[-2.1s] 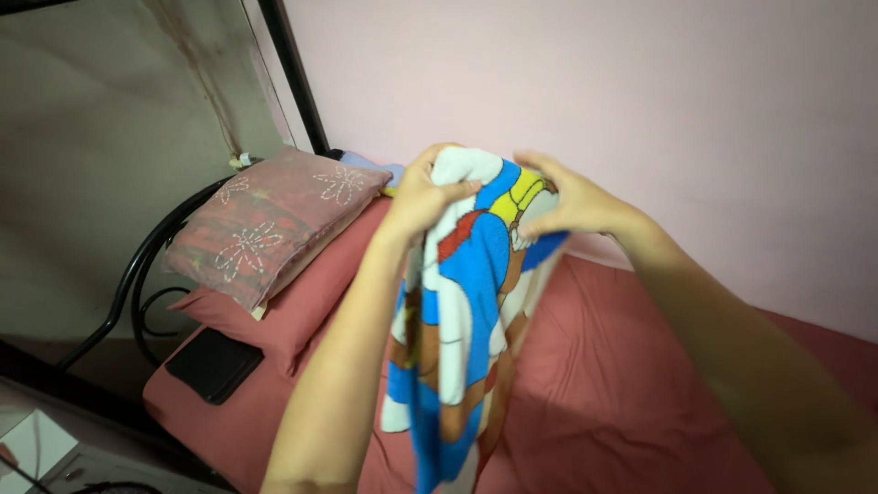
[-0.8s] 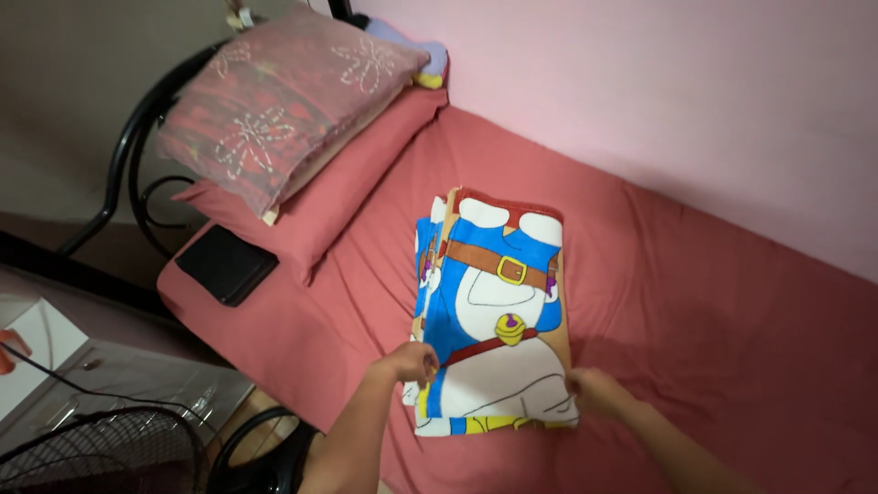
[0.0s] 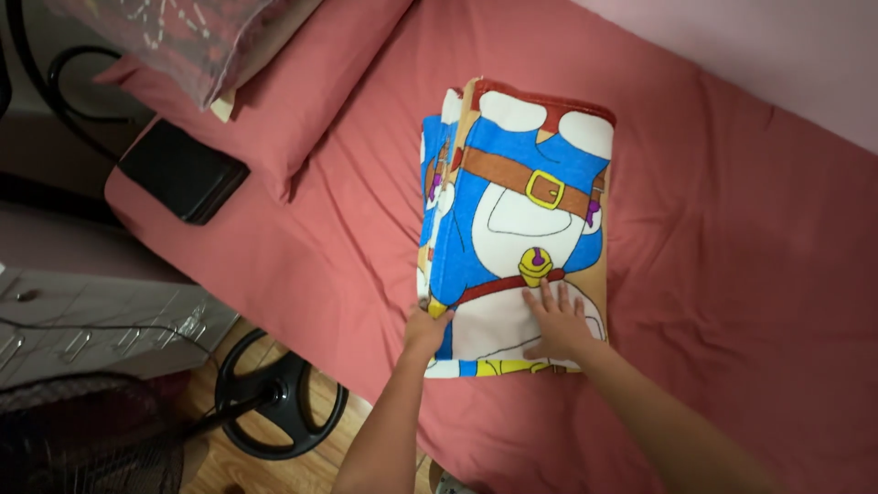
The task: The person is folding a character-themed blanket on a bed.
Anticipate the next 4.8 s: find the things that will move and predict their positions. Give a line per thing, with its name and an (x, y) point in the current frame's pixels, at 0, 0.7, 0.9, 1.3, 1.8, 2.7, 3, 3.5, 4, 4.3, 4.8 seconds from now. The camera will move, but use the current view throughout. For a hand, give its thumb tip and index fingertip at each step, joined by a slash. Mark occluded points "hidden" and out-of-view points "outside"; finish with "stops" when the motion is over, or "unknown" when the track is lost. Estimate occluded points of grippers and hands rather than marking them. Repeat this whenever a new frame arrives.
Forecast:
Doraemon cartoon blanket: (521, 231) (525, 249) (519, 245) (520, 250) (506, 241) (511, 215) (511, 215) (511, 215) (511, 215) (511, 215) (508, 205)
left hand: (454, 311)/(425, 305) (457, 297)/(450, 283) (445, 298)/(423, 289) (435, 290)/(426, 294) (419, 304)/(406, 297) (491, 285)/(474, 255) (489, 286)/(475, 256) (482, 280)/(468, 252) (482, 283)/(468, 255) (484, 283)/(470, 253) (490, 287)/(475, 257)
right hand: (528, 361)/(525, 290) (546, 363)/(536, 306) (558, 344)/(536, 307) (564, 319)/(552, 302) (541, 319)/(531, 300) (557, 262)/(572, 232) (513, 255)/(514, 224) (482, 272)/(472, 242) (473, 252)/(466, 227) (467, 199)/(456, 170) (464, 134)/(456, 106)

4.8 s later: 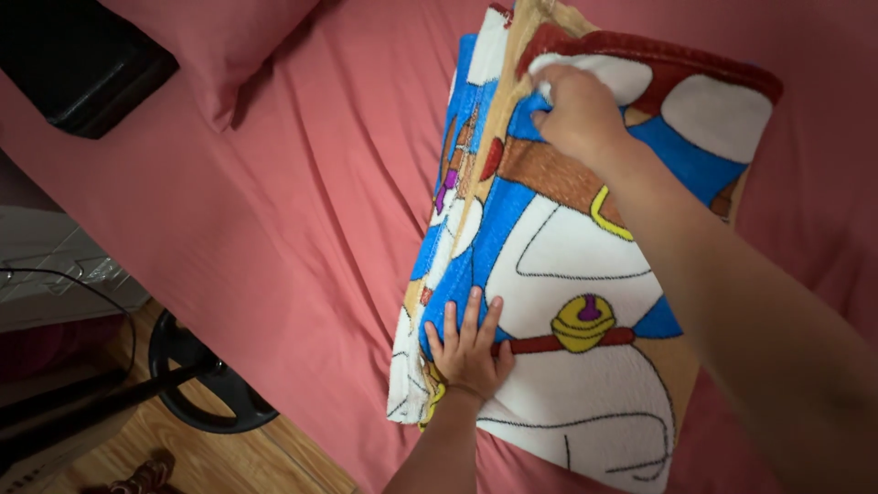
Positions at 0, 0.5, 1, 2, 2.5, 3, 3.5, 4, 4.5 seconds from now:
Doraemon cartoon blanket: (569, 247) (565, 262) (546, 252) (546, 236) (548, 240) (556, 247) (561, 245) (567, 239) (577, 251)
left hand: (506, 343)/(499, 301) (505, 347)/(499, 306) (461, 280)/(437, 270) (426, 283)/(420, 291) (422, 277)/(413, 276) (535, 53)/(484, 44) (500, 58)/(455, 45) (500, 62)/(470, 50) (478, 204)/(466, 204)
right hand: (536, 117)/(537, 66) (538, 141)/(537, 107) (554, 110)/(547, 87) (468, 116)/(483, 67) (578, 114)/(591, 84) (682, 101)/(710, 85) (687, 107)/(739, 79) (639, 119)/(671, 83) (520, 194)/(534, 153)

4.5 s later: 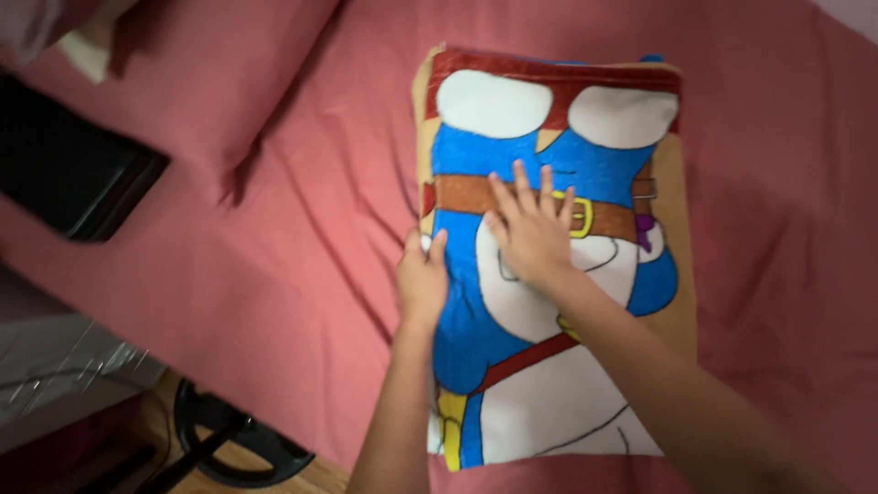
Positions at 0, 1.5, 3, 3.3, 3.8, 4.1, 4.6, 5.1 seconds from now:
Doraemon cartoon blanket: (553, 258) (538, 299) (545, 328) (558, 318) stops
left hand: (449, 234)/(440, 235) (456, 417)/(455, 380) (448, 429)/(418, 415) (518, 350)/(494, 312) (491, 349)/(445, 320) (502, 361)/(444, 338) stops
right hand: (486, 216)/(492, 177) (532, 327)/(535, 285) (669, 425)/(666, 371) (552, 359)/(556, 319) (526, 359)/(524, 345) (471, 259)/(453, 219) (448, 267)/(426, 233) (428, 241)/(429, 217)

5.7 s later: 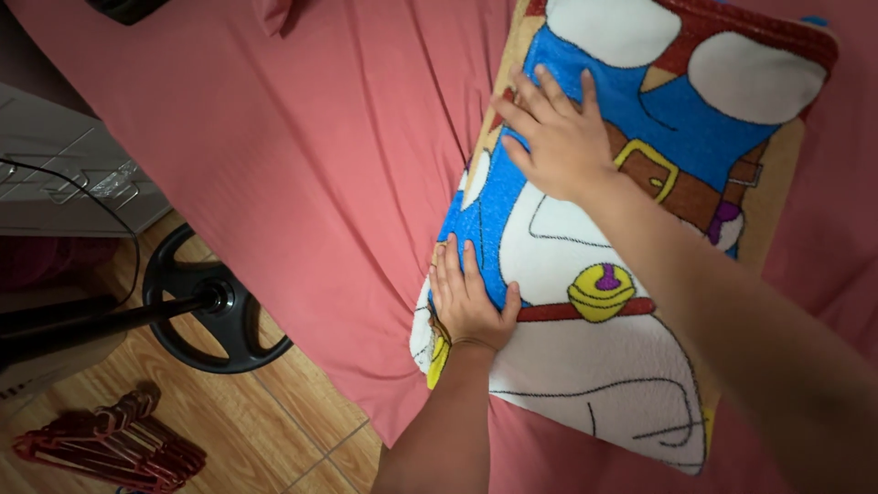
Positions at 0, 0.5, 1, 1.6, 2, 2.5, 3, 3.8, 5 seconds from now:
Doraemon cartoon blanket: (606, 226) (606, 226) (606, 226) (606, 226) (606, 226) (599, 163) (591, 145) (582, 147) (578, 126)
left hand: (513, 282)/(466, 242) (509, 287)/(462, 246) (509, 285)/(461, 245) (513, 283)/(464, 243) (511, 282)/(466, 242) (488, 181)/(453, 180) (440, 77)/(444, 85) (442, 87)/(445, 105) (490, 3)/(482, 28)
right hand: (503, 148)/(495, 108) (499, 190)/(500, 140) (506, 201)/(503, 152) (512, 208)/(503, 158) (517, 153)/(525, 97) (498, 142)/(507, 87) (500, 136)/(503, 95) (543, 22)/(533, 17) (641, 32)/(634, 22)

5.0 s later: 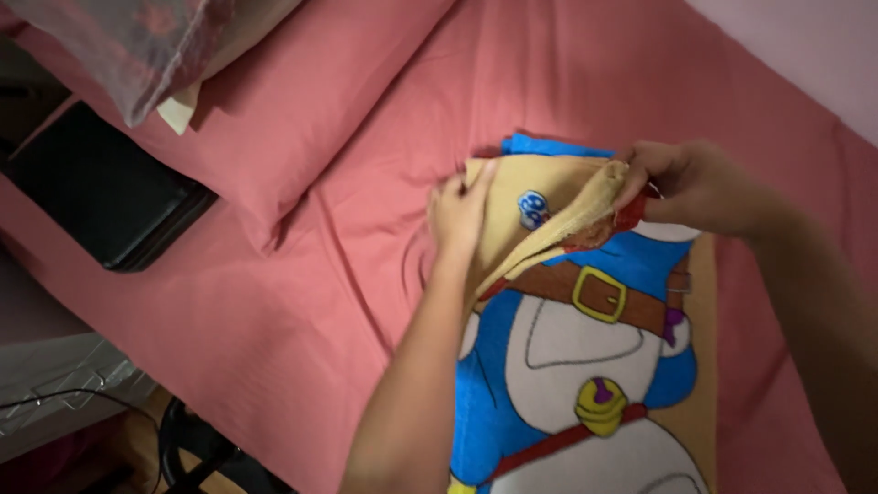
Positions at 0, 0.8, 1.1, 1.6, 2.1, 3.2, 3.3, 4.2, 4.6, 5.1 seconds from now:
Doraemon cartoon blanket: (583, 329) (596, 330) (596, 333) (610, 343) (592, 325) (607, 332) (603, 331) (607, 305) (601, 298) (596, 282)
left hand: (483, 165)/(479, 177) (556, 135)/(572, 147) (510, 176)/(491, 173) (520, 125)/(571, 146) (507, 238)/(495, 232) (520, 234)/(468, 224) (516, 232)/(467, 224) (531, 170)/(460, 164) (510, 170)/(467, 172) (500, 184)/(464, 179)
right hand: (630, 213)/(621, 207) (607, 167)/(595, 143) (674, 205)/(644, 181) (657, 175)/(638, 148) (516, 147)/(532, 90) (651, 185)/(687, 161) (690, 189)/(732, 167) (616, 217)/(646, 180) (600, 208)/(626, 167) (593, 213)/(624, 173)

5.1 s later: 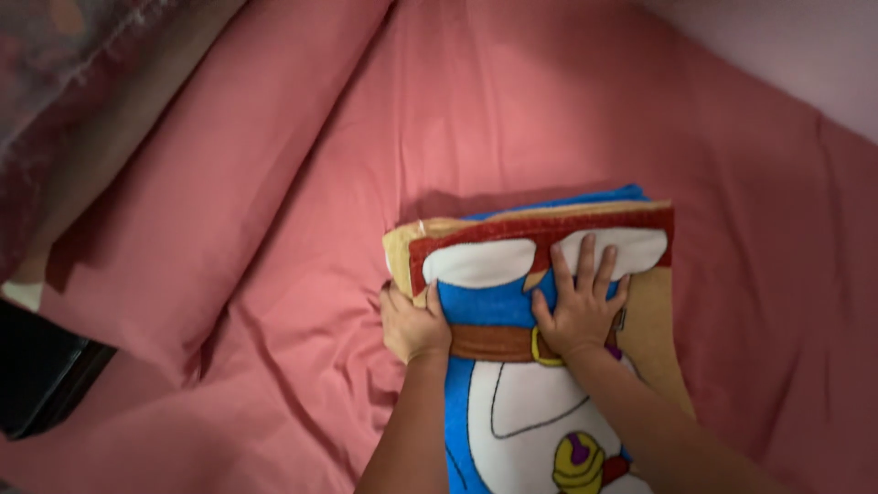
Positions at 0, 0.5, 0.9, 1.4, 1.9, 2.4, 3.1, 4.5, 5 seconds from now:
Doraemon cartoon blanket: (551, 364) (554, 351) (562, 415) outside (687, 444) (606, 446) (621, 455) (563, 375) (548, 410)
left hand: (434, 278)/(399, 277) (441, 265)/(402, 266) (454, 275)/(451, 265) unknown
right hand: (535, 289)/(556, 245) (541, 279)/(562, 236) (665, 247)/(690, 256) unknown

